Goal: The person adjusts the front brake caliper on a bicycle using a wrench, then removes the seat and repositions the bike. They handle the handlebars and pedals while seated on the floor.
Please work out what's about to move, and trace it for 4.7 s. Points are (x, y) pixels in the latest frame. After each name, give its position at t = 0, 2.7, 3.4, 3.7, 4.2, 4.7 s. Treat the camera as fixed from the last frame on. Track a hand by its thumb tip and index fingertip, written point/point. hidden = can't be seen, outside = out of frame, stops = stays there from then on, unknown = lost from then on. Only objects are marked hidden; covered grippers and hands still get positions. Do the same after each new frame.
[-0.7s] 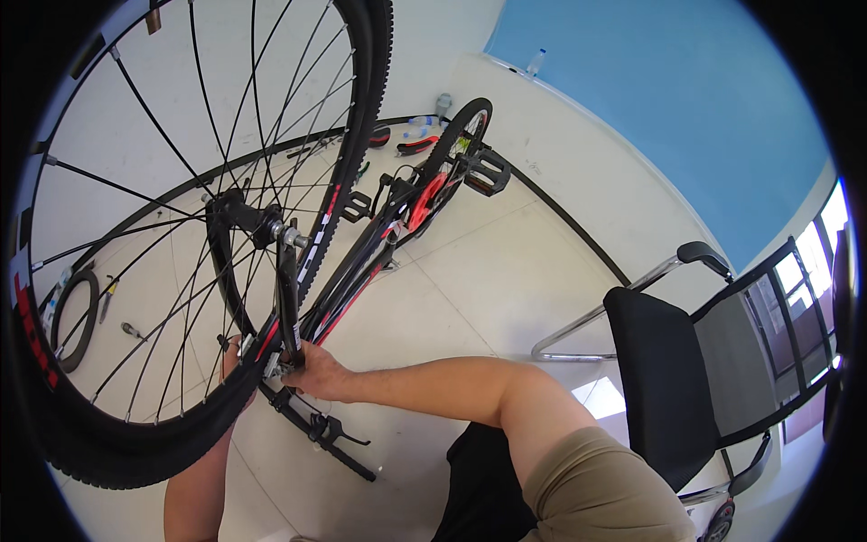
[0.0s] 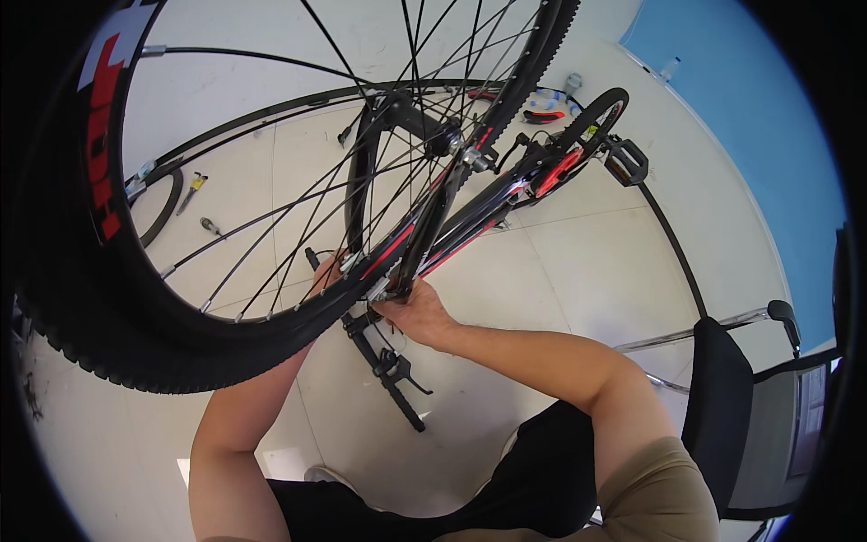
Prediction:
silver adjustable wrench: hidden (449, 335) (443, 337) (445, 336) (437, 342) (445, 310)
left hand: (364, 270)/(353, 251) (346, 304)/(336, 301) (356, 299)/(362, 303) (356, 297)/(360, 294) (354, 298)/(355, 294) (346, 297)/(345, 292)
right hand: (376, 307)/(386, 290) (701, 321)/(693, 324) (460, 353)/(455, 343) (461, 344)/(456, 333) (437, 350)/(444, 351) (436, 318)/(440, 323)

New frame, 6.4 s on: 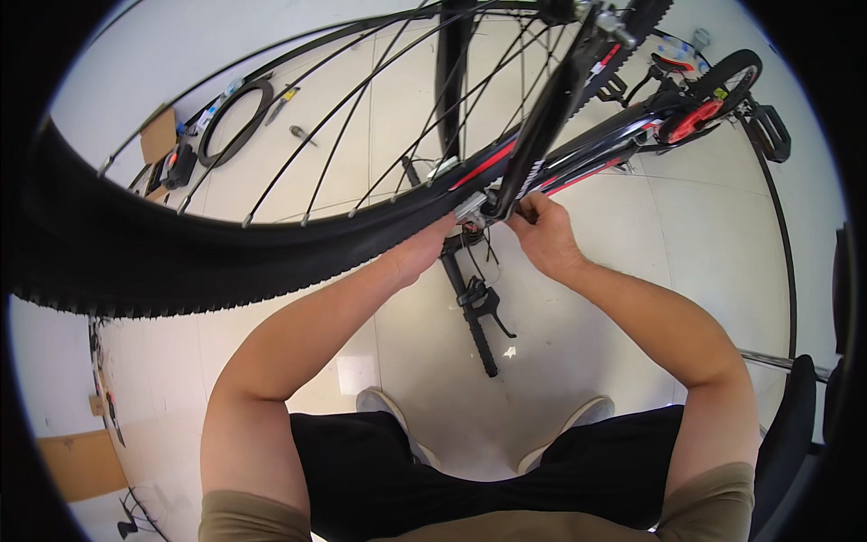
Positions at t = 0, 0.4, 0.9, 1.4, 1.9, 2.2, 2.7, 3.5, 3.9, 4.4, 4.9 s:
silver adjustable wrench: (526, 211) (519, 215) (533, 220) (501, 236) (536, 206) (538, 208) (536, 209) (536, 205) (536, 204) (526, 209) (507, 208)
left hand: (463, 212)/(466, 204) (450, 214)/(461, 204) (456, 211)/(460, 204) (468, 208)/(472, 206) (473, 219)/(476, 205) (475, 221)/(476, 205) (429, 187)/(441, 190) (444, 160)/(435, 192) (440, 158)/(437, 182) (430, 162)/(430, 193) (400, 162)/(416, 193)
right hand: (511, 214)/(517, 216) (504, 219)/(509, 213) (507, 230)/(511, 226) (483, 243)/(488, 222) (494, 229)/(513, 187) (496, 222)/(502, 206) (495, 218)/(503, 206) (494, 217)/(505, 208) (495, 216)/(507, 207) (487, 218)/(497, 209) (483, 224)/(498, 209)

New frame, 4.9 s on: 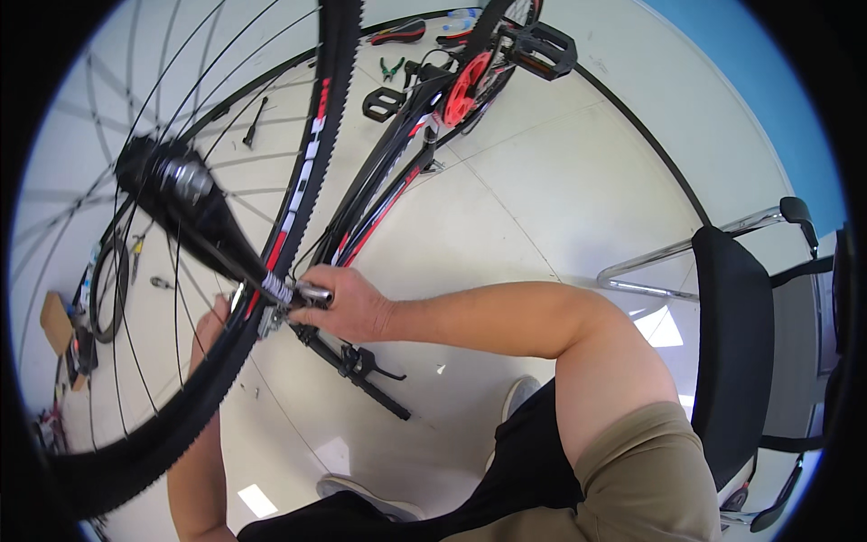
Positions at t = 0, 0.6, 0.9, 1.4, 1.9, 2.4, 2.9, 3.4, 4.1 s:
silver adjustable wrench: (313, 294) (327, 323) (487, 474) (704, 428) (762, 464) (822, 343) (796, 197) (761, 127) (713, 53)
left hand: (222, 297)/(250, 313) (146, 475)/(160, 467) unknown
right hand: (300, 319)/(308, 297) (331, 345)/(335, 328) (470, 440)/(473, 438) (692, 411)/(692, 413) (750, 467)/(755, 470) (816, 342)/(820, 347) (814, 229)/(815, 235) (752, 124)/(753, 126) (715, 52)/(713, 57)

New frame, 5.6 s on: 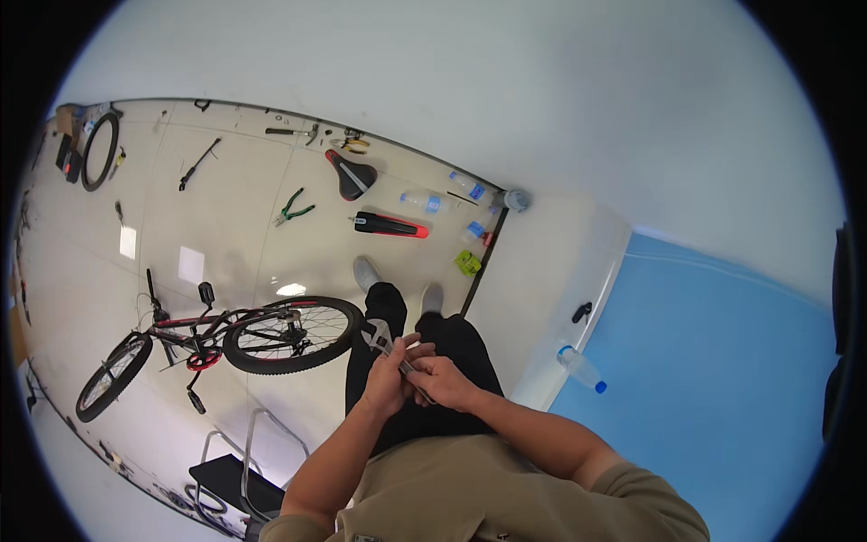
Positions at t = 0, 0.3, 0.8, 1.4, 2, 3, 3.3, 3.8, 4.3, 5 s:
silver adjustable wrench: (401, 362) (375, 320) (382, 293) (361, 285) (366, 286) (371, 347) (328, 433) (372, 522) (327, 534) (240, 517)
black and red bicycle saddle: (352, 176) (352, 176) (356, 176) (352, 241) (359, 244) (360, 303) (292, 404) (327, 523) (286, 534) (200, 500)
black and red mudguard: (390, 225) (390, 225) (390, 225) (390, 225) (395, 233) (502, 267) (450, 254) (392, 291) (385, 310) (262, 353)
left hand: (398, 339)/(417, 337) (369, 300)/(380, 298) (378, 279)/(381, 275) (357, 270)/(364, 275) (368, 273)/(366, 279) (390, 332)/(376, 336) (337, 417)/(326, 420) (356, 514)/(359, 517) (316, 527)/(319, 528) (222, 511)/(228, 511)
right hand: (411, 376)/(407, 380) (422, 287)/(420, 289) (366, 180)/(374, 184) (383, 249)/(376, 256) (427, 240)/(438, 243) (534, 287)/(538, 284) (486, 260)/(489, 256) (396, 364)/(375, 342) (389, 342)/(397, 338) (262, 378)/(272, 376)

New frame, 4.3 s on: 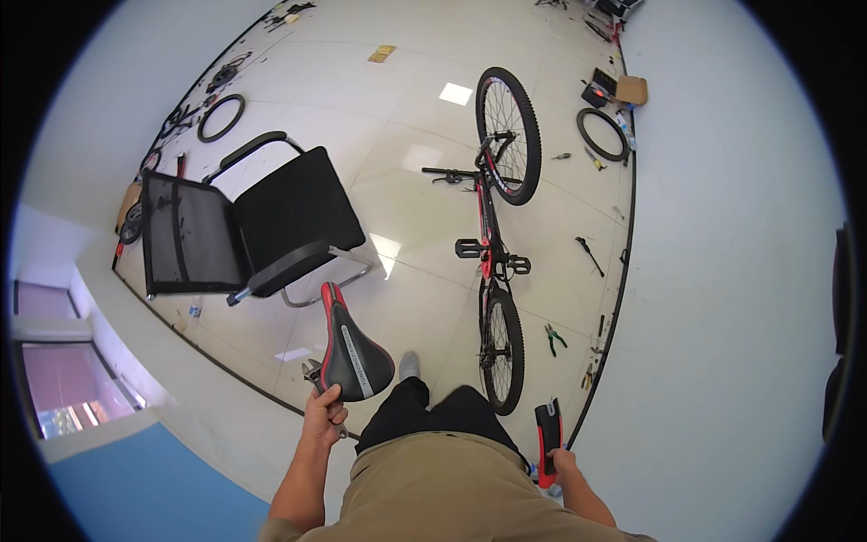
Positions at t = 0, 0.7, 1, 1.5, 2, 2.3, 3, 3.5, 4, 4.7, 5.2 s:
silver adjustable wrench: (325, 398) (320, 247) (353, 175) (399, 97) (420, 150) (416, 173) (384, 162) (373, 160) (371, 164) (371, 152) (368, 162)
black and red bicycle saddle: (352, 354) (388, 177) (429, 122) (436, 124) (441, 182) (440, 202) (406, 172) (386, 168) (386, 176) (393, 153) (374, 131)
black and red mudguard: (549, 440) (511, 336) (514, 306) (423, 303) (385, 294) (392, 296) (419, 282) (420, 265) (424, 264) (418, 229) (412, 215)
left hand: (340, 386)/(331, 387) (328, 218)/(326, 227) (367, 134)/(360, 149) (406, 108)/(405, 108) (419, 159)/(420, 163) (415, 182)/(417, 185) (393, 169)/(394, 170) (382, 164)/(383, 165) (380, 167)/(379, 169) (377, 148)/(384, 157) (365, 167)/(382, 173)
right hand: (549, 453)/(545, 455) (506, 345)/(503, 353) (502, 308)/(501, 316) (408, 289)/(402, 297) (374, 283)/(369, 285) (382, 285)/(376, 289) (409, 267)/(409, 268) (397, 247)/(408, 244) (398, 245)/(411, 244) (393, 213)/(399, 216) (377, 197)/(395, 201)

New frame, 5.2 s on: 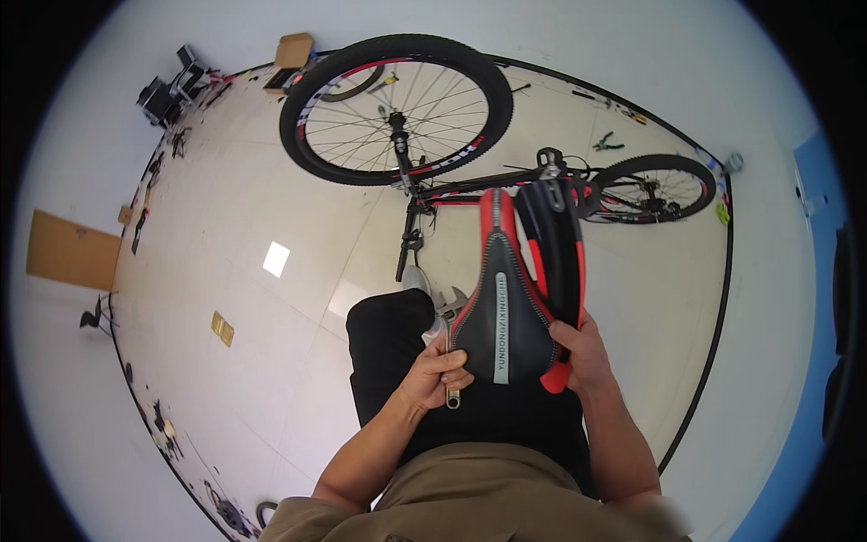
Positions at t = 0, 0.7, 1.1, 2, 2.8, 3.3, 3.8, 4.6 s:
silver adjustable wrench: (451, 347) (433, 328) (425, 336) (435, 346) stops
black and red bicycle saddle: (501, 312) (639, 268) (617, 336) (648, 314) stops
black and red mudguard: (559, 271) (700, 273) (633, 337) (596, 365) (590, 372) (587, 402) (582, 399) (577, 330)
left hand: (464, 352)/(474, 323) (434, 303)/(452, 307) (423, 315)/(438, 320) (431, 326)/(448, 331) (431, 325)/(450, 330) (433, 325)/(449, 330) stops
right hand: (548, 325)/(544, 296) (675, 305)/(661, 284) (613, 348)/(618, 344) (584, 377)/(584, 373) (582, 386)/(580, 381) (583, 412)/(580, 412) (578, 415)/(575, 411) (577, 351)/(572, 346)

